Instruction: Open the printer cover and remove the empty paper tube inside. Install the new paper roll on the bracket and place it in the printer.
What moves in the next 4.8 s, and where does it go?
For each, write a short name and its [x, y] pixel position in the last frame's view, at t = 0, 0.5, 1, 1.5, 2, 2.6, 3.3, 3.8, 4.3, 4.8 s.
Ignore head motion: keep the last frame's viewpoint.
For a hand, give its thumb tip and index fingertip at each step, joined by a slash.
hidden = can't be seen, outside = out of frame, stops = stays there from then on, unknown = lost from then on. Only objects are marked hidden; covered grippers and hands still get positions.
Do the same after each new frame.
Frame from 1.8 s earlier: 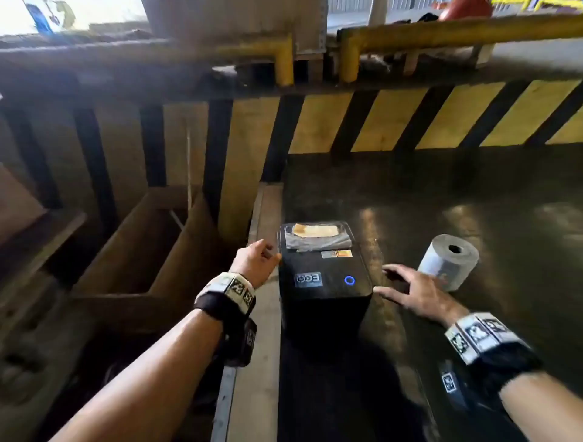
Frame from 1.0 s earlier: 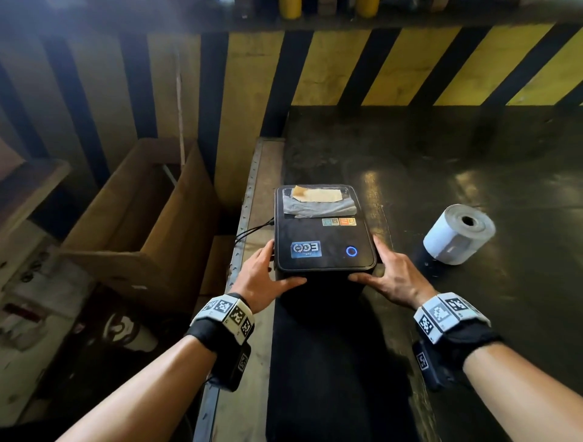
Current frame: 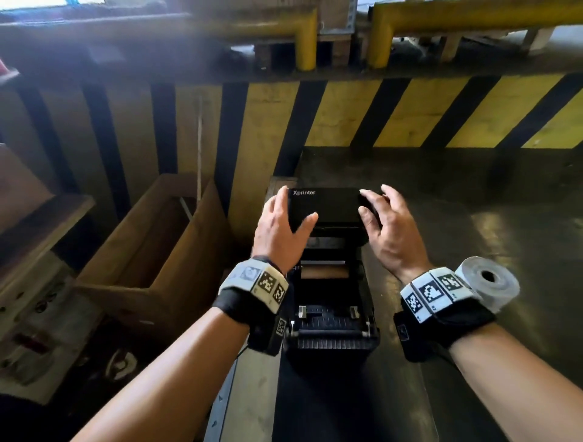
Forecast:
black printer cover: [328, 210] [324, 197] [327, 203] stops
brown cardboard tube: [324, 272] [324, 272] [324, 272] [325, 271] [335, 252] [425, 329] [459, 361] [481, 359] [474, 359] [453, 373]
black roll spindle bracket: [352, 272] [352, 272] [352, 272] [352, 271] [368, 252] [467, 335] [496, 364] [518, 361] [507, 355] [550, 348]
black bracket end plate: [300, 272] [300, 272] [300, 272] [299, 271] [303, 254] [386, 329] [426, 359] [411, 372] hidden hidden
left hand: [313, 212]/[291, 191] [314, 195]/[293, 165] [291, 239]/[268, 221] [306, 284]/[296, 263] [306, 262]/[302, 240] [392, 338]/[382, 320] [439, 373]/[412, 340] [415, 389]/[403, 354] [461, 379]/[438, 339] [441, 389]/[427, 367]
right hand: [361, 210]/[363, 192] [349, 184]/[349, 171] [360, 249]/[370, 234] [340, 299]/[346, 265] [373, 264]/[372, 246] [468, 318]/[458, 324] [497, 351]/[487, 349] [521, 350]/[509, 352] [506, 340]/[496, 342] [577, 334]/[565, 336]

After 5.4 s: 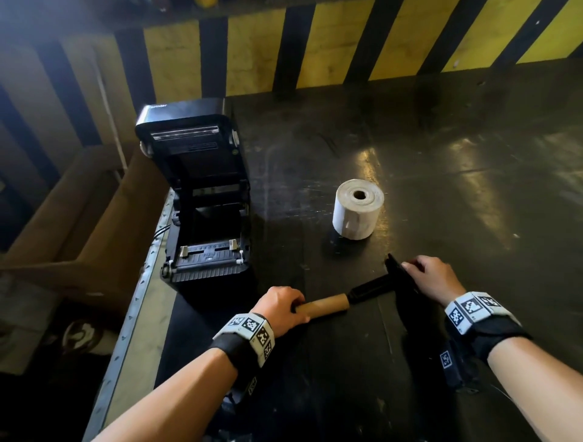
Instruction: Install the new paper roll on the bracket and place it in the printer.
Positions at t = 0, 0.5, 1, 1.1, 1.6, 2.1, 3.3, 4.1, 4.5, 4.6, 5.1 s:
black roll spindle bracket: [380, 285] [380, 280] [380, 280] [380, 280] [380, 280] [380, 280] [380, 280] [380, 280] [382, 285] [392, 284] [400, 207]
white paper roll: [357, 209] [357, 208] [356, 210] [356, 211] [344, 205] [324, 218] [320, 237] [323, 237] [319, 228] [315, 226] [294, 198]
small white tape piece: hidden hidden hidden hidden [350, 213] [331, 223] [397, 232] [395, 248] stops
left hand: [308, 316]/[304, 300] [331, 238]/[324, 210] [338, 223]/[342, 200] [338, 212]/[337, 197] [334, 190]/[323, 172] [316, 197]/[308, 187] [320, 216]/[312, 207] [328, 230]/[311, 207] [320, 219]/[304, 198] [317, 218]/[299, 196] [279, 200]/[267, 164]
right hand: [403, 263]/[410, 275] [362, 207]/[375, 189] [342, 209]/[360, 183] [348, 197]/[370, 179] [368, 181]/[352, 193] [336, 203]/[336, 192] [403, 230]/[405, 228] [401, 249]/[407, 253] [400, 275]/[406, 269] [409, 274]/[417, 268] [433, 201]/[444, 196]

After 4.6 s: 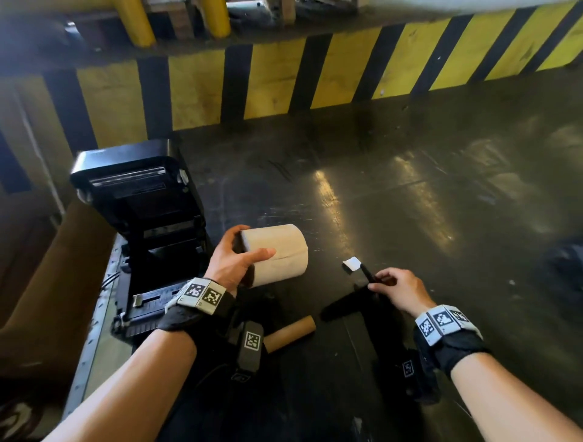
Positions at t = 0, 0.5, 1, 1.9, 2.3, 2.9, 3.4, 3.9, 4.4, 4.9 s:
black roll spindle bracket: [353, 299] [346, 229] [293, 248] [266, 244] [323, 249] [274, 280] [272, 267] [316, 202] [272, 210] [204, 229]
black bracket end plate: hidden hidden [250, 336] [250, 336] [250, 336] [254, 336] [256, 278] [225, 230] [182, 235] [128, 261]
white paper roll: [274, 254] [242, 238] [202, 270] [227, 281] [291, 279] [312, 270] [311, 259] [282, 231] [234, 234] [173, 260]
left hand: [273, 247]/[254, 228] [231, 239]/[217, 204] [170, 284]/[181, 224] [202, 295]/[210, 237] [237, 260]/[246, 256] [257, 334]/[249, 313] [263, 288]/[251, 273] [227, 237]/[220, 211] [179, 236]/[186, 214] [139, 259]/[158, 248]
right hand: [367, 287]/[373, 280] [372, 222]/[381, 216] [296, 242]/[309, 229] [243, 252]/[247, 240] [309, 255]/[299, 251] [325, 249]/[316, 254] [326, 236]/[313, 242] [306, 206]/[289, 214] [251, 211]/[245, 213] [180, 241]/[191, 229]

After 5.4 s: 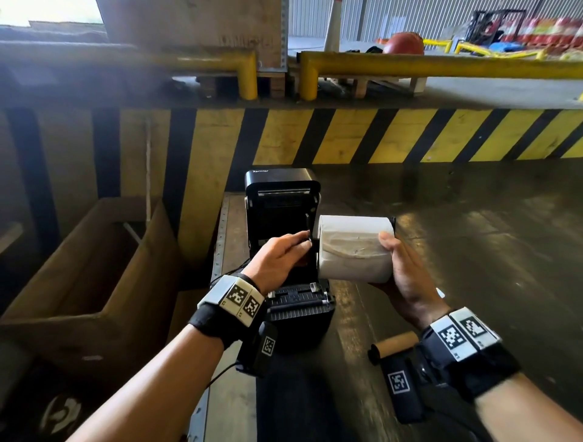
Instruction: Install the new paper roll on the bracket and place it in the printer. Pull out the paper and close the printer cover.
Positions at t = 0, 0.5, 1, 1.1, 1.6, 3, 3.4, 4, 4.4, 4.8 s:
black roll spindle bracket: [394, 228] [385, 221] [381, 216] [378, 215] [378, 212] [309, 243] [310, 247] [313, 254] stops
black bracket end plate: [314, 246] [303, 238] [299, 234] [298, 234] [301, 234] [259, 249] [260, 254] [263, 261] stops
white paper roll: [355, 248] [344, 242] [343, 239] [339, 238] [341, 234] [285, 246] [285, 252] [289, 259] stops
left hand: [308, 243]/[315, 236] [295, 235]/[301, 225] [303, 235]/[304, 225] [305, 230]/[302, 222] [301, 220]/[311, 223] [285, 249]/[261, 231] [279, 258]/[260, 236] [282, 270]/[261, 244] [277, 265]/[258, 259] [274, 274]/[269, 276]
right hand: [378, 234]/[363, 230] [369, 230]/[354, 223] [367, 225]/[354, 215] [364, 225]/[352, 213] [368, 223]/[353, 207] [310, 246]/[307, 242] [311, 249]/[310, 250] [318, 255]/[314, 254] [306, 266]/[320, 278] [310, 274]/[311, 276]

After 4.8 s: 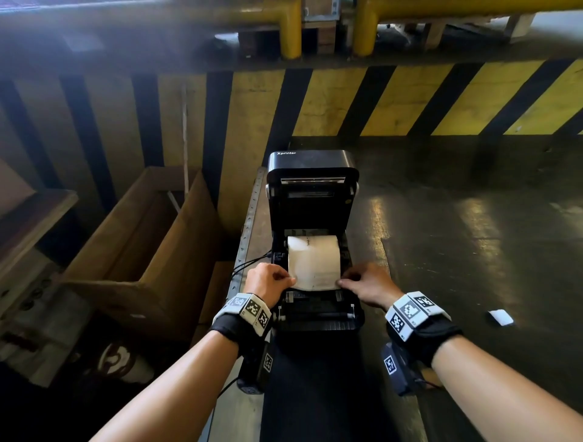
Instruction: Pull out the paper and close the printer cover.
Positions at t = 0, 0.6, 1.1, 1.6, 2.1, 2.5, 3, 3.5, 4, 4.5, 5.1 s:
white paper roll: [314, 261] [315, 262] [314, 262] [313, 264] [313, 267] [313, 271] [308, 285] [302, 299] [300, 285] [311, 374] [311, 374]
left hand: [294, 276]/[289, 276] [296, 279]/[290, 285] [298, 282]/[291, 283] [296, 287]/[285, 282] [299, 306]/[302, 299] [300, 305]/[301, 302] [298, 334]/[297, 325] [301, 362]/[303, 356] [295, 338]/[293, 328] [277, 151]/[262, 147] [287, 191]/[272, 171]
right hand: [337, 280]/[338, 281] [335, 282]/[336, 281] [334, 283]/[336, 282] [334, 284]/[340, 282] [329, 306]/[330, 300] [331, 310]/[334, 307] [339, 330]/[339, 332] [344, 357]/[344, 360] [348, 352]/[343, 338] [344, 153]/[350, 145] [345, 189]/[355, 171]

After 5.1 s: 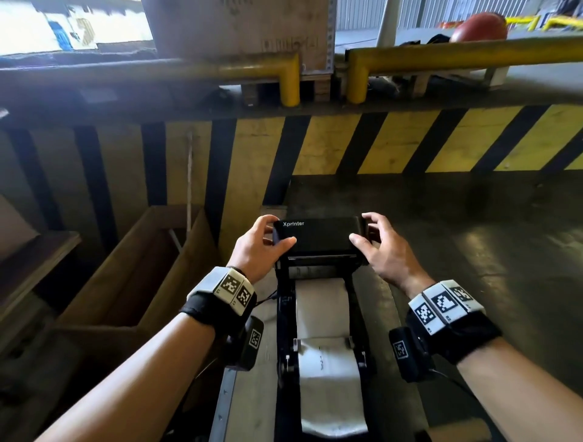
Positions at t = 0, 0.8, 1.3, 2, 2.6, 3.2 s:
black printer cover: [321, 239] [326, 308] [326, 315] stops
left hand: [294, 236]/[278, 216] [310, 353]/[280, 301] [316, 361]/[297, 314] [312, 359]/[294, 314] stops
right hand: [351, 234]/[359, 215] [356, 351]/[373, 306] [352, 357]/[363, 316] stops

